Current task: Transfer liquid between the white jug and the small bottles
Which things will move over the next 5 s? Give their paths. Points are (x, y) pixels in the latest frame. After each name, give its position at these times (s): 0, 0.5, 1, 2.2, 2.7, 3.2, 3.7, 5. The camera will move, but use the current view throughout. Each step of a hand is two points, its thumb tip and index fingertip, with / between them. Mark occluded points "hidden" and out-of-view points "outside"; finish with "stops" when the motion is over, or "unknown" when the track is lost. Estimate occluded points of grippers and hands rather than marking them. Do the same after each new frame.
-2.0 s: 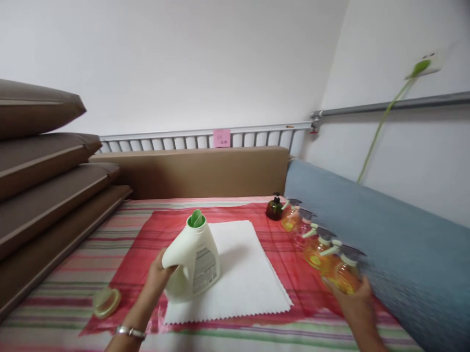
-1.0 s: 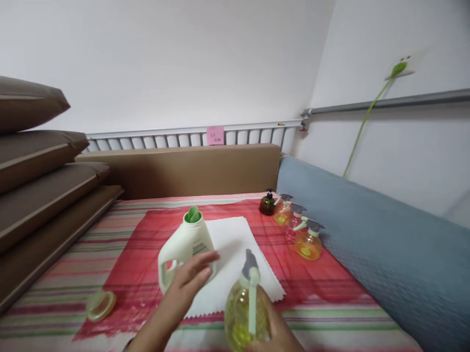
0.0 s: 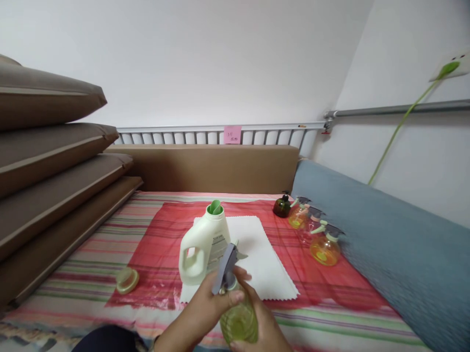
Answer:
white detergent jug with green spout: (206, 245) (206, 245) (206, 245) (208, 249) (218, 248) stops
ribbed yellow spray bottle: (239, 319) (240, 314) (239, 312) (269, 283) (270, 215) (272, 209) (272, 206) (256, 197)
gray and pale green spray head: (226, 271) (232, 267) (214, 268) (178, 239) (196, 240) (201, 235) stops
left hand: (246, 293)/(241, 272) (245, 288)/(243, 271) (235, 274)/(231, 268) (193, 249)/(189, 242) (198, 250)/(203, 233) (202, 245)/(208, 235) (203, 245)/(206, 243) (201, 247)/(205, 243)
right hand: (235, 341)/(233, 275) (237, 335)/(236, 275) (233, 335)/(236, 275) (265, 294)/(268, 259) (272, 222)/(268, 199) (281, 213)/(266, 194) (290, 206)/(267, 191) (261, 195)/(245, 191)

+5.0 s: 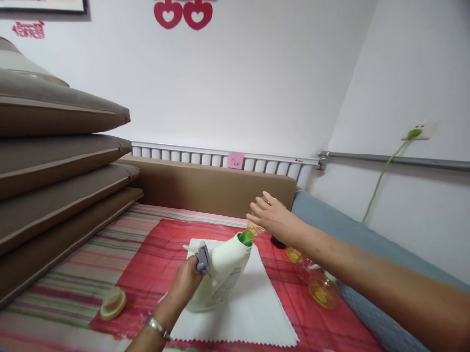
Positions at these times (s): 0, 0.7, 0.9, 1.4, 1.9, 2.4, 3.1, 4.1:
white detergent jug with green spout: (221, 273) (208, 276) (207, 274) (212, 268) stops
ribbed yellow spray bottle: (259, 224) (253, 240) (253, 284) (200, 349) (201, 336) (196, 327) (198, 341) outside
gray and pale green spray head: (201, 259) (181, 266) (172, 261) (119, 244) (126, 250) (170, 263) (176, 270) (179, 269)
left hand: (200, 271)/(204, 267) (192, 278)/(191, 262) (187, 276)/(184, 259) (149, 239)/(144, 219) (158, 246)/(153, 226) (193, 272)/(194, 257) (196, 290)/(204, 292) (193, 285)/(192, 303)
right hand: (264, 222)/(249, 217) (251, 248)/(252, 222) (249, 291)/(257, 262) outside/(203, 311) outside/(205, 301) outside/(202, 294) outside/(197, 298) outside/(191, 313)

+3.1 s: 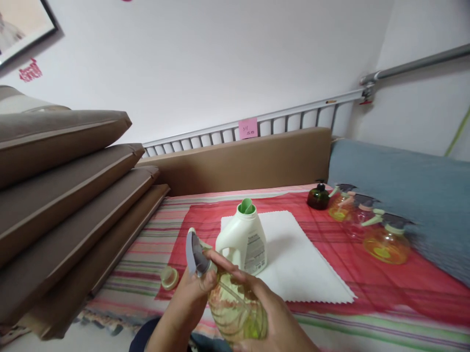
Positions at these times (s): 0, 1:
ribbed yellow spray bottle: (236, 311) (237, 328)
left hand: (218, 270)/(231, 270) (218, 264)/(223, 279)
right hand: (238, 347)/(228, 273) (256, 344)/(226, 287)

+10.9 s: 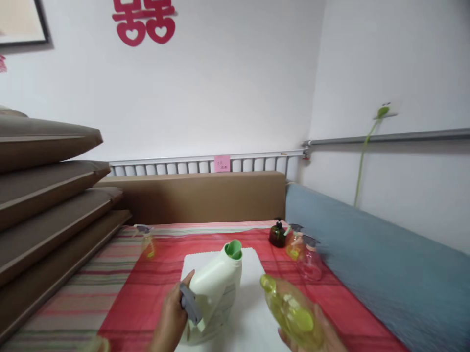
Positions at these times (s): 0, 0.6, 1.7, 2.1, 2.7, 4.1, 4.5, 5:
white detergent jug with green spout: (214, 293) (230, 287) (228, 286) (226, 289) (204, 297) (194, 293) stops
smooth yellow spray bottle: hidden (293, 255) (285, 240) (258, 236) (222, 233) outside outside outside
gray and pale green spray head: (190, 305) (208, 286) (211, 287) (207, 295) (184, 320) (45, 349) outside outside
left hand: (190, 297)/(192, 274) (200, 281)/(212, 259) (201, 281)/(213, 260) (198, 291)/(209, 266) (181, 316)/(185, 287) (99, 303)/(108, 273) (122, 311)/(141, 284) (116, 317)/(137, 311)

